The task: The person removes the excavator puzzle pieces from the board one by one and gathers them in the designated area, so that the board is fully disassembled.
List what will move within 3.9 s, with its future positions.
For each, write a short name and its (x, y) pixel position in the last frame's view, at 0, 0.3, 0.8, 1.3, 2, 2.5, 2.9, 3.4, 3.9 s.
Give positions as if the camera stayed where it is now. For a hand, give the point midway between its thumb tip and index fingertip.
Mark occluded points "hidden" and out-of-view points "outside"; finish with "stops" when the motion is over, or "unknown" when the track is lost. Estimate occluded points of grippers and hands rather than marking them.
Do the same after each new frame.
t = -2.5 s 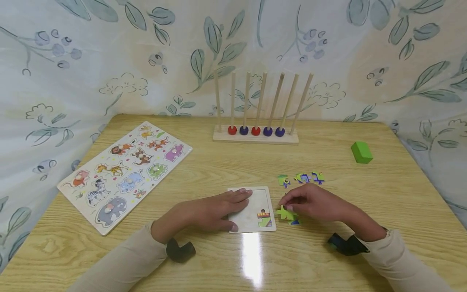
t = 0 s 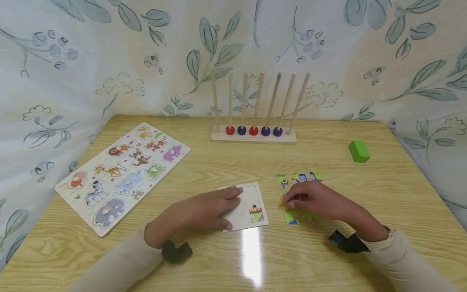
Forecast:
green jigsaw piece with orange stripe: (256, 214) (249, 218) (251, 217) (251, 217) (251, 216) (251, 217) (255, 223) (270, 220) (289, 216)
right hand: (290, 205) (276, 206) (261, 209) (255, 210) (252, 208) (251, 217) (254, 219) (270, 215) (290, 211)

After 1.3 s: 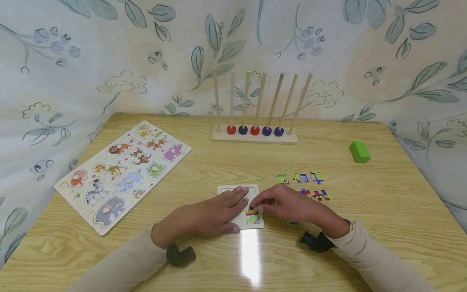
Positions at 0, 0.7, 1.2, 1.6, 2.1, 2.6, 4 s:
green jigsaw piece with orange stripe: (252, 216) (253, 215) (253, 216) (257, 222) (272, 219) (290, 216) (327, 211)
right hand: (257, 209) (254, 208) (253, 216) (256, 219) (271, 214) (292, 210) (326, 203)

